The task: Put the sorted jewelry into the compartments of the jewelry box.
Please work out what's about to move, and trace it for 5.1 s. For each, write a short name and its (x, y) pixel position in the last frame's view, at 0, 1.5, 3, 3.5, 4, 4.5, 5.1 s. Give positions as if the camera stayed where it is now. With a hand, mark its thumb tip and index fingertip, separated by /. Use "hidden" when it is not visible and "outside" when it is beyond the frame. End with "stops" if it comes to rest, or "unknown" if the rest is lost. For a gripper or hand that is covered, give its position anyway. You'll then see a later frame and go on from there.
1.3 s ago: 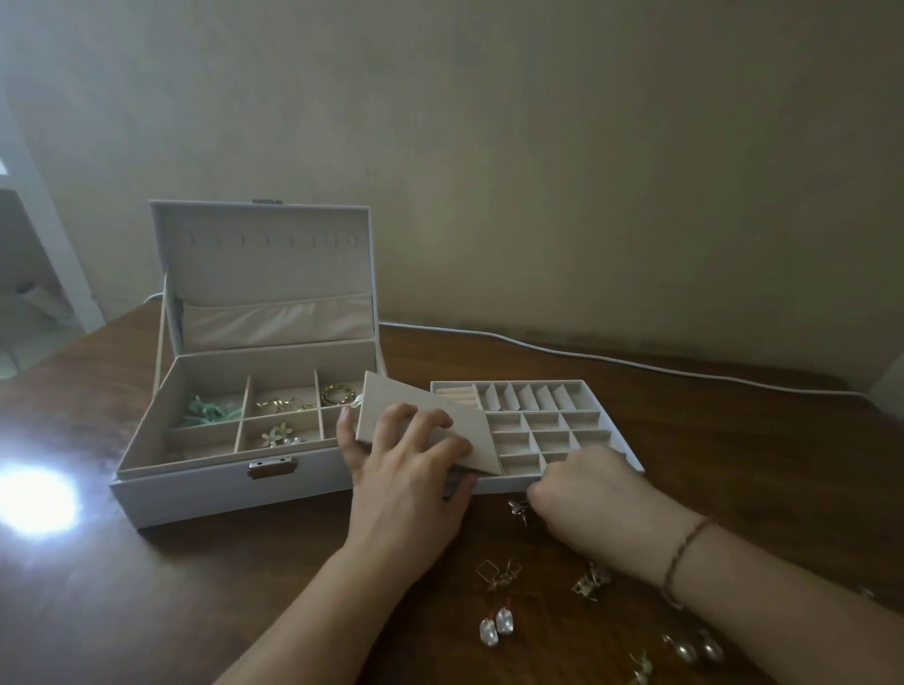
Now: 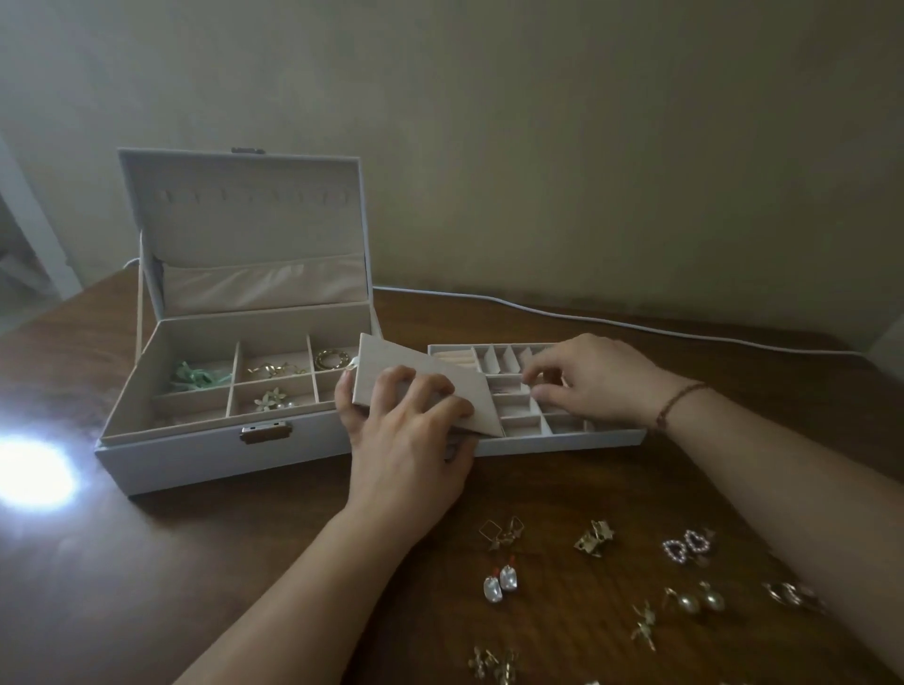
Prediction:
chunky gold earrings: (595, 538) (545, 384) (540, 387) (552, 382) (545, 382) (546, 384) (535, 379)
right hand: (523, 387)/(514, 384) (550, 376)/(525, 369) (548, 399)/(539, 376) (555, 393)/(551, 379) (545, 379)/(552, 389) (551, 377)/(550, 379) (526, 377)/(524, 376)

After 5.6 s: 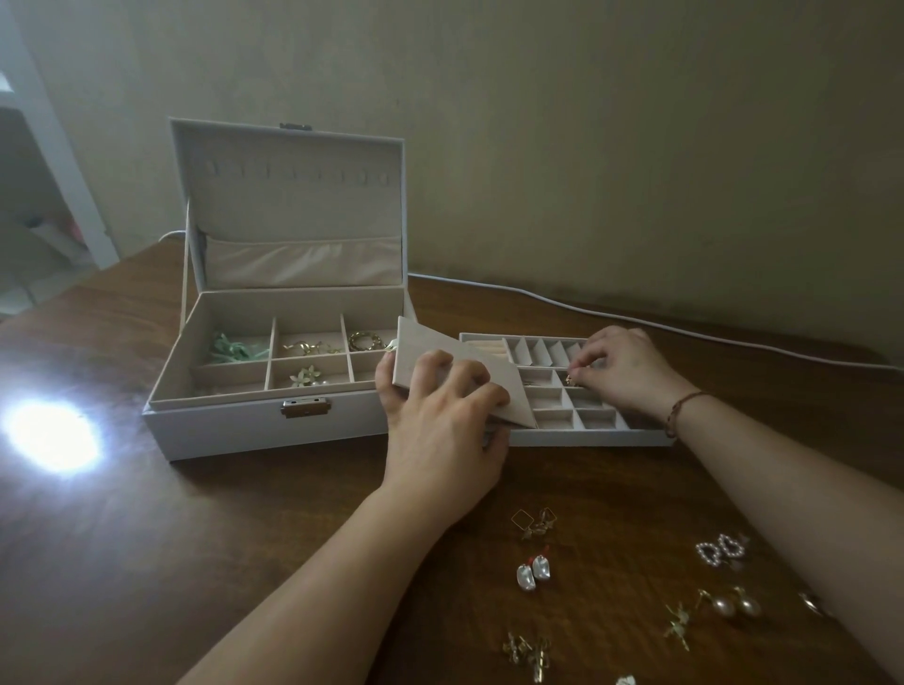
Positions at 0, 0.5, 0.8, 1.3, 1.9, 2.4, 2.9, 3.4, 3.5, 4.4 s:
beige rectangular tray cover: (462, 369) (462, 370) (462, 370) (462, 369) (459, 370) (461, 369) (460, 371) (463, 373) (465, 374) (517, 401)
gold wire geometric earrings: (533, 523) (533, 523) (533, 523) (567, 506) (625, 369) hidden hidden hidden hidden hidden
small gold wire earring: hidden hidden hidden hidden (588, 501) (591, 510) (652, 363) hidden hidden hidden
left hand: (506, 432)/(503, 404) (508, 433)/(504, 405) (506, 432)/(503, 404) (505, 431)/(501, 403) (504, 435)/(502, 408) (505, 433)/(502, 407) (503, 436)/(504, 410) (497, 446)/(526, 439) (500, 451)/(523, 439) (549, 467)/(549, 459)
right hand: (565, 369)/(566, 373) (585, 351)/(574, 349) (557, 465)/(529, 451) (572, 516)/(547, 511) (629, 369)/(606, 360) (597, 512)/(575, 512) (642, 342)/(630, 337) (693, 453)/(647, 424) (696, 453)/(644, 415) (680, 545)/(671, 522)

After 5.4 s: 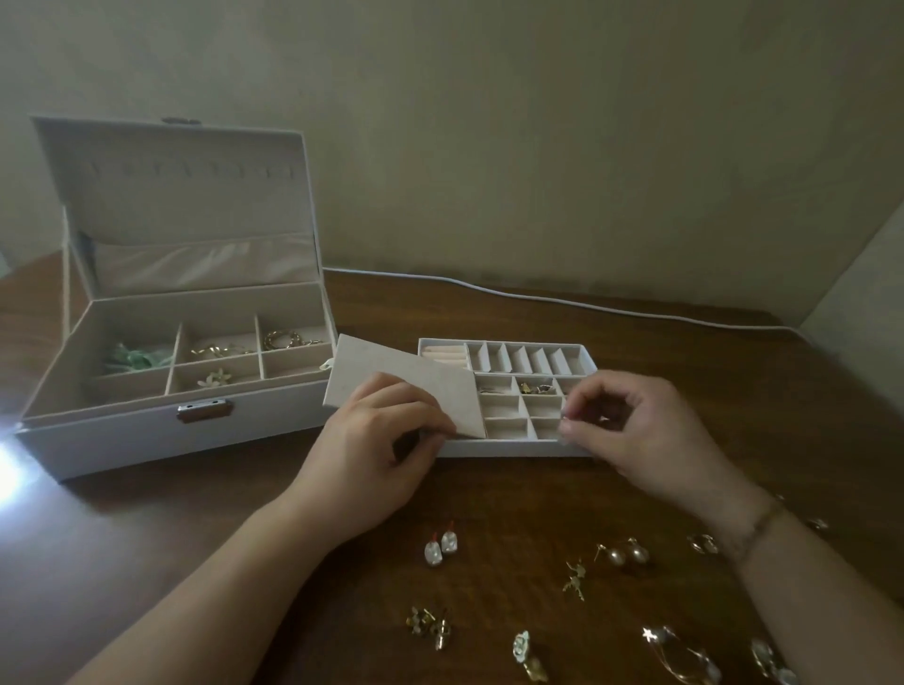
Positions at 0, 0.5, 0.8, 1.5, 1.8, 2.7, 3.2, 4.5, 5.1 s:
beaded heart earrings: (568, 417) (500, 410) stops
yellow gold earrings: (707, 506) (707, 506) (707, 506) (682, 476) (572, 394) (546, 411) stops
tiny stud earrings: (816, 524) (816, 524) (816, 524) (816, 524) (816, 524) (816, 524) (795, 495) hidden hidden
pearl earrings: (626, 554) (626, 554) (626, 554) (626, 554) (626, 554) (626, 554) (626, 554) (626, 554) (603, 500)
right hand: (554, 429)/(559, 416) (542, 370)/(532, 362) (710, 435)/(703, 417) (669, 493)/(675, 485) (557, 403)/(563, 399) (809, 520)/(782, 491) (789, 503)/(769, 491) (636, 493)/(606, 457) (600, 516)/(596, 500)

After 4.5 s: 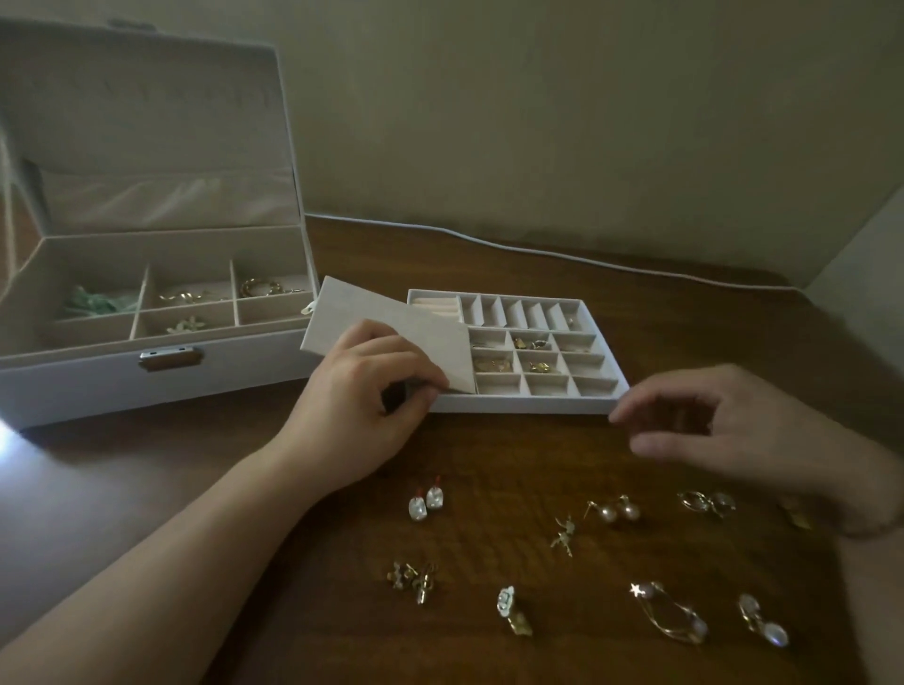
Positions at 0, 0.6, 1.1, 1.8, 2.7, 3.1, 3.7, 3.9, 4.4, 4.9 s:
pearl earrings: (616, 510) (597, 458) (562, 311) hidden hidden hidden hidden hidden hidden hidden
small hoop earrings with beads: (706, 503) (706, 503) (706, 503) (701, 502) (592, 353) (588, 371) stops
spiky gold earrings: (564, 534) (564, 534) (564, 534) (564, 534) (564, 534) (564, 534) (566, 456) (547, 318) hidden hidden
right hand: (634, 451)/(603, 414) (593, 474)/(590, 457) (554, 280)/(559, 301) (690, 521)/(668, 500) (588, 360)/(578, 347) (633, 491)/(593, 455) (574, 466)/(556, 460) (547, 314)/(544, 307) (586, 311)/(580, 307) (660, 657)/(641, 611)

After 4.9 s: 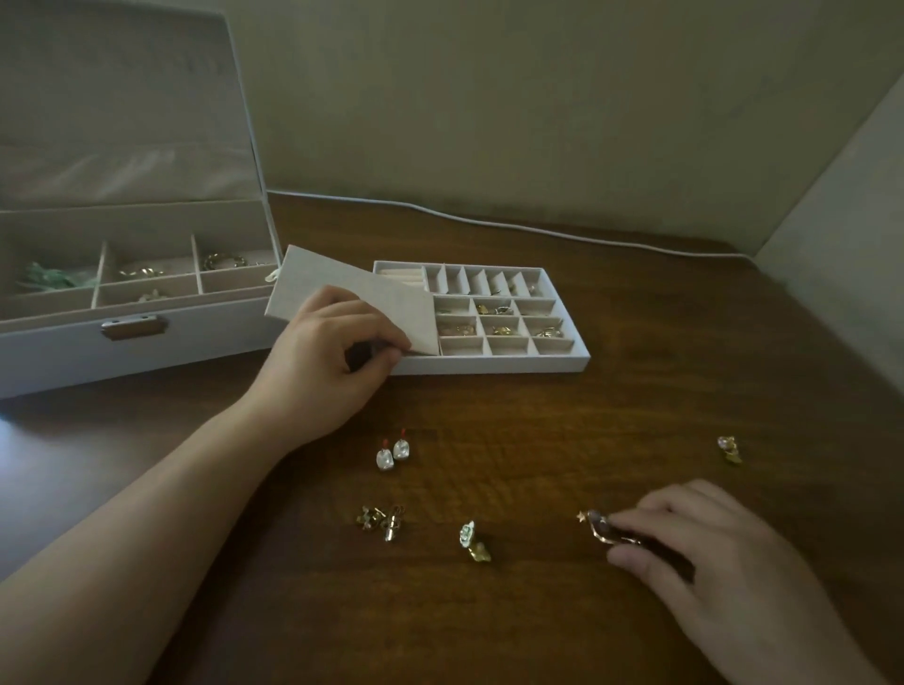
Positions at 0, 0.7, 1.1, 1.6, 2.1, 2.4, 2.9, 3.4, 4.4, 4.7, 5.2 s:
large hoop earrings with star: (607, 528) (465, 334) (461, 351) stops
crystal drop earring with red top: (401, 449) (401, 449) (401, 449) (401, 449) (401, 449) (401, 449) (447, 347) (478, 278) (470, 280) stops
crystal drop earring with red top: (384, 459) (384, 459) (384, 459) (384, 459) (384, 459) (384, 459) (384, 459) (384, 459) (463, 278) stops
right hand: (601, 569)/(587, 535) (464, 327)/(459, 326) (478, 347)/(462, 348) (489, 337)/(461, 327) (455, 377)/(438, 339) (397, 422)/(382, 387) (425, 416)/(399, 419) (491, 275)/(476, 262) (477, 268)/(466, 250) (622, 268)/(598, 261) (733, 461)/(721, 438)

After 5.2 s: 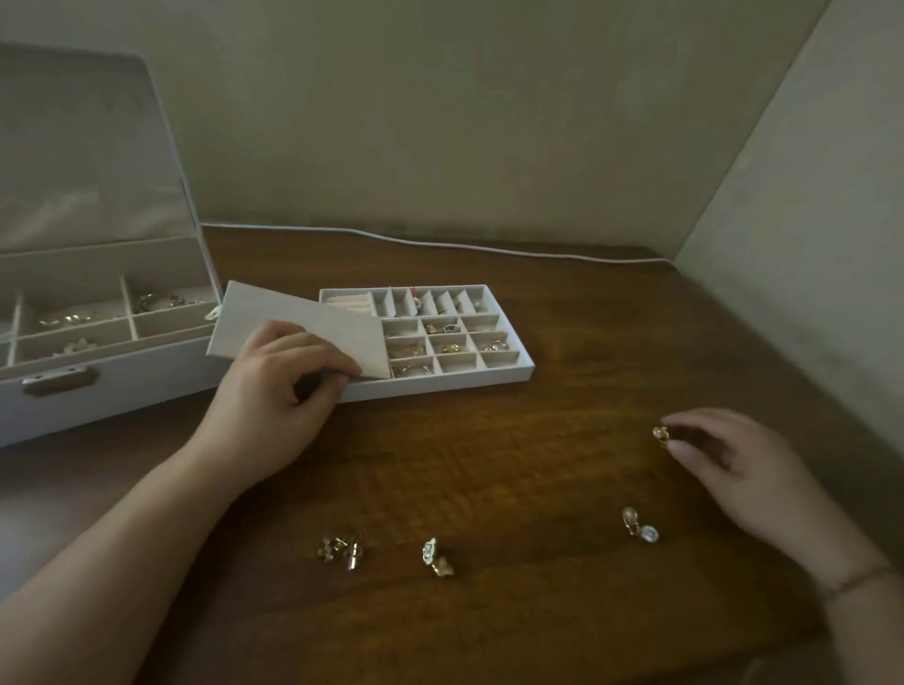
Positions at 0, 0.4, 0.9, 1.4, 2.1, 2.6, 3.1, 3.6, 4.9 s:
gold earrings with pale bead: (662, 435) (629, 423) (627, 427) (593, 411) (423, 276) (414, 293) (415, 294) hidden hidden
right hand: (667, 448)/(655, 429) (626, 433)/(612, 425) (636, 407)/(616, 398) (591, 422)/(583, 418) (424, 271)/(405, 266) (412, 297)/(406, 290) (413, 294)/(409, 292) (432, 300)/(418, 305) (416, 298)/(410, 298)

